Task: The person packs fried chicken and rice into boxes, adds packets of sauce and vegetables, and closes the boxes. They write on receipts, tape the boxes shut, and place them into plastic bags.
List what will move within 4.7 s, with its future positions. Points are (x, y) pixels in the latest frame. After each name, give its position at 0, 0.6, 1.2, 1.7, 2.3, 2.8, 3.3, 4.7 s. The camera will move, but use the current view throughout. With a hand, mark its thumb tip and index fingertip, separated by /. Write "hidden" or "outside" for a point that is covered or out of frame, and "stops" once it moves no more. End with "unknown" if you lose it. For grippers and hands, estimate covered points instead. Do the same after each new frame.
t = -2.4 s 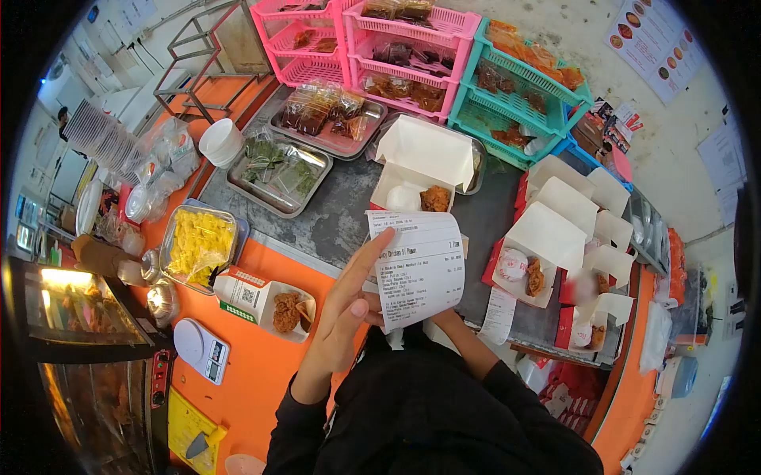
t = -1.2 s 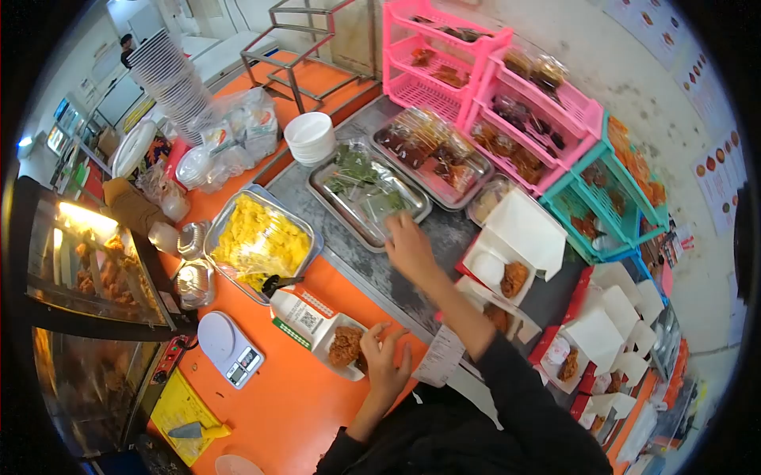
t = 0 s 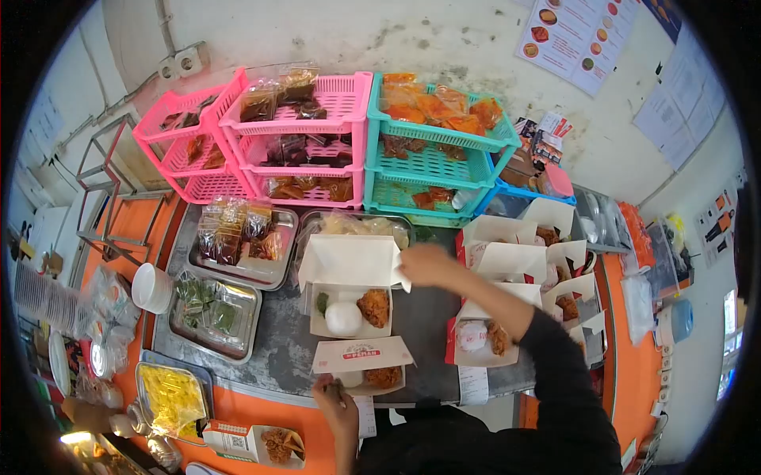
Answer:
orange sauce packet: hidden hidden (390, 229) (336, 304) stops
brown sauce packet: hidden (256, 224) (254, 215) (241, 255) (316, 363) (331, 365) (340, 364) hidden
dark red sauce packet: (263, 248) (263, 247) (293, 278) (321, 304) stops
left hand: (341, 392)/(330, 379) (317, 399)/(313, 385) (261, 219)/(254, 221) (226, 253)/(232, 253) (322, 379)/(322, 369) (344, 372)/(340, 364) (359, 377)/(342, 367) (285, 415)/(278, 401)
right hand: (400, 271)/(409, 270) (269, 235)/(265, 227) (392, 227)/(401, 223) (335, 298)/(339, 291) (436, 363)/(430, 357) (483, 405)/(478, 402) (500, 409)/(495, 406) (240, 340)/(212, 322)

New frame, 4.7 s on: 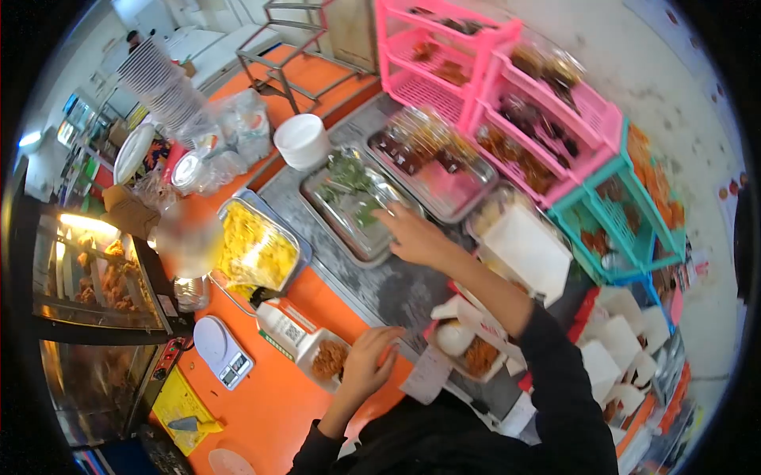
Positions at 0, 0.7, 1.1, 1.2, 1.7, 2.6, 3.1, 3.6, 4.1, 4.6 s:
bunch of green vegetable packets: (346, 179) (366, 210) (505, 259) (580, 325) (577, 404) (588, 444) (597, 449) (631, 416) (665, 375) (654, 369)
small bunch of green vegetable packets: hidden (333, 211) (363, 216) (370, 217) (373, 204) (549, 387) (548, 387) (614, 327) (618, 354) (619, 356)
left hand: (395, 348)/(401, 332) (339, 258)/(332, 240) (351, 209)/(347, 189) (367, 212)/(365, 189) (393, 205)/(375, 183) (545, 399)/(557, 382) (549, 387)/(553, 383) (617, 323)/(621, 315) (620, 357)/(625, 349) (626, 328)/(636, 315)
right hand: (392, 248)/(376, 214) (360, 212)/(350, 197) (505, 260)/(508, 237) (583, 328)/(594, 313) (566, 409)/(576, 403) (581, 444)/(587, 444) (590, 453)/(593, 457) (636, 389)/(638, 380) (657, 380)/(661, 372) (657, 405)/(664, 395)

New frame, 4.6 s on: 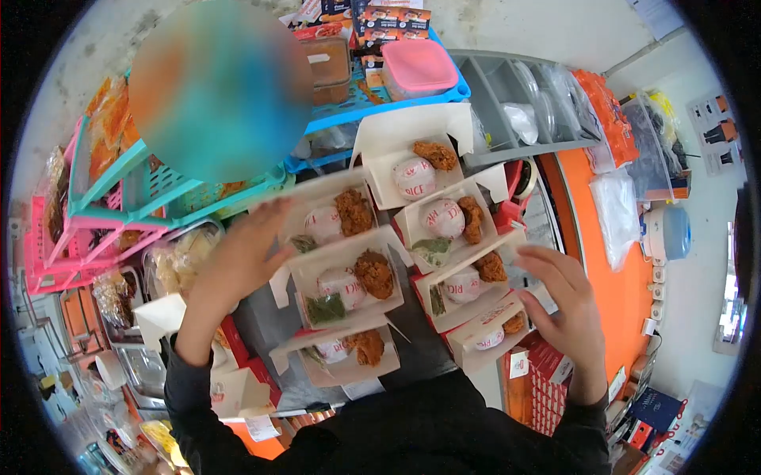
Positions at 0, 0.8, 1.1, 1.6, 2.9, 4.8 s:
green vegetable packet: hidden hidden hidden (249, 217) (382, 179) (382, 179)
left hand: (291, 266)/(300, 215) outside outside outside/(348, 471) (299, 412)/(297, 406) (211, 452)/(206, 447)
right hand: (518, 299)/(522, 266) (461, 468)/outside outside/(377, 473) (253, 224)/(258, 218) (395, 310)/(381, 301) (124, 239)/(126, 233)

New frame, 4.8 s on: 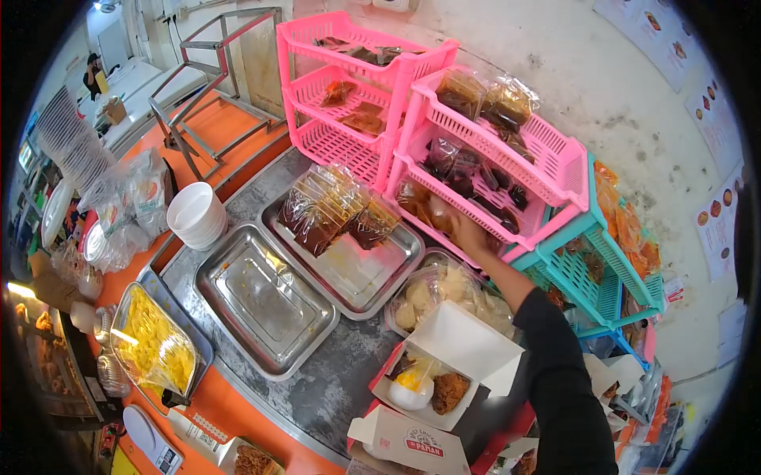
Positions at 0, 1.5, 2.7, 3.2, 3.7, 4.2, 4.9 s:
bunch of orange sauce packets: (433, 210) outside outside outside outside outside outside
orange sauce packet: hidden hidden outside (500, 462) stops
left hand: outside (507, 460)/(532, 458) (485, 466)/(513, 465) (461, 473)/(483, 473) outside outside outside
right hand: (451, 219)/(454, 218) outside/(571, 468) outside outside outside outside outside

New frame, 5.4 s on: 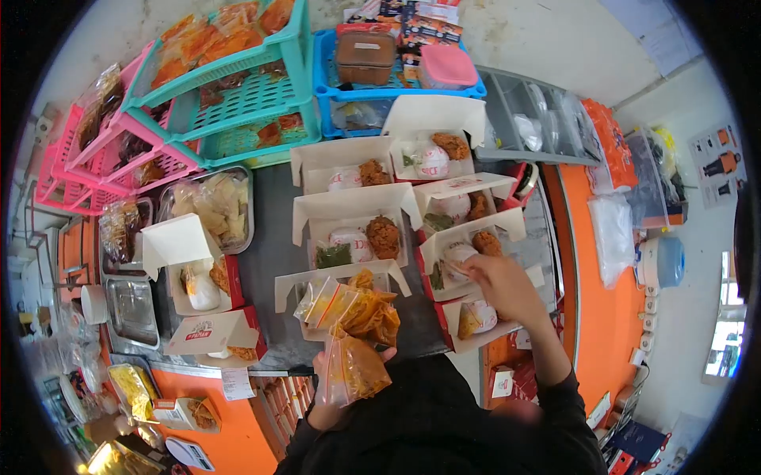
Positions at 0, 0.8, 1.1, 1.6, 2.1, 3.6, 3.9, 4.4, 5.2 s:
bunch of orange sauce packets: (352, 330) (269, 331) (254, 296) (316, 272) (315, 221) (300, 259) (262, 347) (116, 229) hidden
orange sauce packet: (458, 267) hidden hidden hidden hidden (443, 277) stops
orange sauce packet: hidden (348, 244) (323, 258) stops
orange sauce packet: hidden (274, 375) (268, 332) (456, 225) (434, 182) hidden hidden hidden hidden
orange sauce packet: hidden hidden hidden (341, 322) (352, 292) (328, 189) stops
orange sauce packet: hidden hidden hidden hidden hidden (460, 171) (417, 160) (414, 160) (409, 159)
left hand: (322, 334)/(353, 309) (233, 340)/(259, 301) (228, 316)/(245, 275) (305, 284)/(306, 244) (302, 265)/(311, 216) (310, 289)/(293, 237) (265, 379)/(240, 332) (121, 229)/(121, 226) (122, 215)/(121, 195)
right hand: (469, 270)/(469, 261) (344, 233)/(345, 228) (315, 253)/(313, 234) (482, 218)/(469, 207) (385, 256)/(373, 233) (476, 131)/(476, 129) (430, 144)/(430, 131) (445, 267)/(429, 262) (521, 392)/(523, 391)

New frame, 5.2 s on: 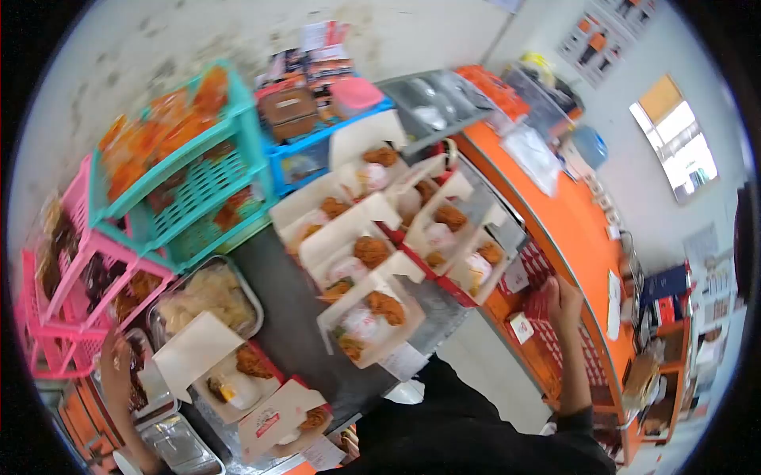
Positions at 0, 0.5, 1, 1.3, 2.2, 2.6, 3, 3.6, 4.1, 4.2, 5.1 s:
black pen: hidden (496, 235) (500, 340) (437, 361) (431, 359) (426, 360) (426, 361) (438, 365) (426, 363) (426, 362) (432, 365)
left hand: (125, 348)/(114, 328) (401, 374)/(388, 365) (401, 378)/(386, 361) stops
right hand: (547, 284)/(547, 284) (503, 248)/(505, 242) (474, 338)/(468, 344) (405, 354)/(411, 358) (399, 355)/(410, 359) (397, 358)/(407, 360) (398, 358)/(408, 360) (413, 355)/(424, 361) (397, 363)/(408, 364) (399, 362)/(410, 364) (405, 364)/(415, 364)

